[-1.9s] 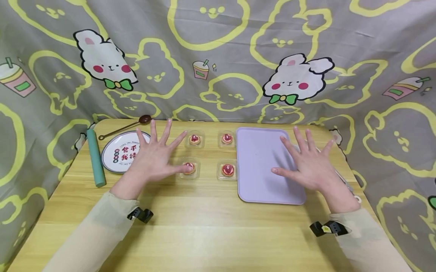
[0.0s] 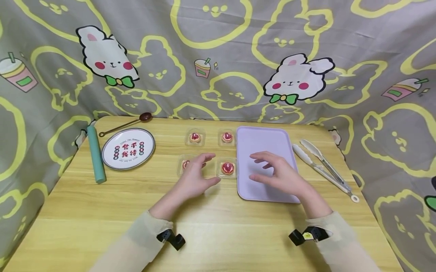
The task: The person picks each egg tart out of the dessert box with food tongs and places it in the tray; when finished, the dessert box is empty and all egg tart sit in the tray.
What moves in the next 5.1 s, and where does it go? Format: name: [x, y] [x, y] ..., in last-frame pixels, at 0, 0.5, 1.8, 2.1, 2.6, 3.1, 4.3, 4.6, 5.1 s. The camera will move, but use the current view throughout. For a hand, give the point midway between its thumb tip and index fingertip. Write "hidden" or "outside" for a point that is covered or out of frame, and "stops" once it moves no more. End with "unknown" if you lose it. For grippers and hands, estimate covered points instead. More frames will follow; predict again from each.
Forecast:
left hand: [218, 168] [222, 168] [225, 172] [226, 172] [224, 173] [225, 172] [224, 171] [222, 169] [229, 159]
right hand: [251, 168] [244, 167] [231, 168] [232, 169] [232, 170] [232, 171] [238, 163] stops

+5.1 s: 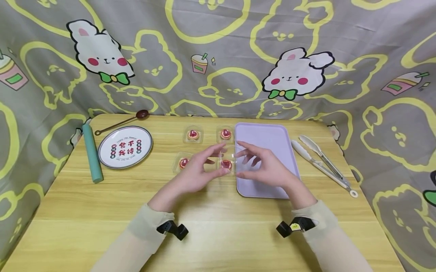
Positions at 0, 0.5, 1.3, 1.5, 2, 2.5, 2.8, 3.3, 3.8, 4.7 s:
clear plastic dome lid: [228, 159] [228, 161] [226, 160] [225, 161] [226, 166] [225, 172] [224, 181] [223, 187] stops
left hand: [228, 157] [224, 160] [218, 162] [217, 163] [220, 167] [218, 172] [217, 181] [218, 189] [219, 188] [215, 185]
right hand: [237, 158] [237, 161] [235, 163] [236, 162] [233, 168] [233, 173] [232, 183] [230, 190] [229, 190] [234, 186]

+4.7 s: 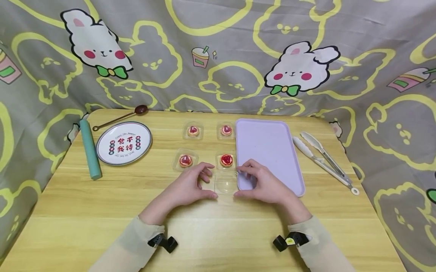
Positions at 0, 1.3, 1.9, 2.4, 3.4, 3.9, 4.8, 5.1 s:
clear plastic dome lid: [185, 160] [185, 160] [185, 160] [188, 161] [189, 161] [188, 160] [198, 154] [209, 152]
left hand: [216, 183] [180, 157] [186, 161] [186, 162] [188, 167] [187, 167] [187, 163] [182, 162]
right hand: [235, 183] [214, 161] [195, 158] [193, 161] [194, 164] [191, 163] [205, 155] [213, 154]

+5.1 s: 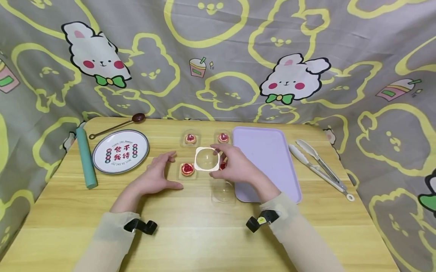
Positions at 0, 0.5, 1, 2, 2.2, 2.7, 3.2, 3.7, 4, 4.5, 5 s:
clear plastic dome lid: [206, 159] [211, 162] [214, 165] [211, 163] [211, 165] [212, 165] [213, 168] [213, 171] [210, 174] [198, 183] [196, 189]
left hand: [179, 169] [200, 164] [208, 165] [206, 160] [206, 166] [205, 165] [208, 168] [207, 171] [204, 174] [192, 184] [191, 190]
right hand: [210, 161] [214, 163] [219, 167] [221, 164] [221, 165] [221, 165] [220, 166] [219, 170] [217, 174] [206, 184] [203, 191]

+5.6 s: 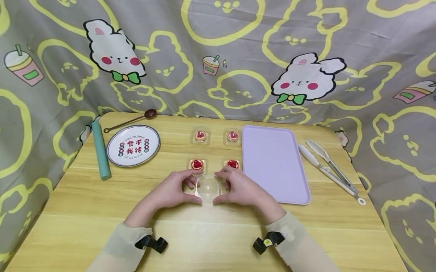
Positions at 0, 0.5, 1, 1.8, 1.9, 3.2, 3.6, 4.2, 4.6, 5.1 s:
left hand: [203, 188] [198, 185] [199, 174] [221, 145] [224, 142] [231, 139] stops
right hand: [214, 189] [215, 187] [225, 176] [242, 148] [243, 145] [237, 138] stops

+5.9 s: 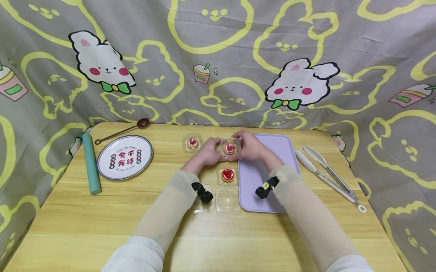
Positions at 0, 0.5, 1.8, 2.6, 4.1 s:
clear plastic dome lid: [230, 147] [229, 147] [230, 145] [231, 147] [222, 161]
left hand: [226, 150] [228, 151] [225, 149] [220, 143] [214, 163]
right hand: [231, 148] [231, 149] [236, 147] [237, 147] [230, 164]

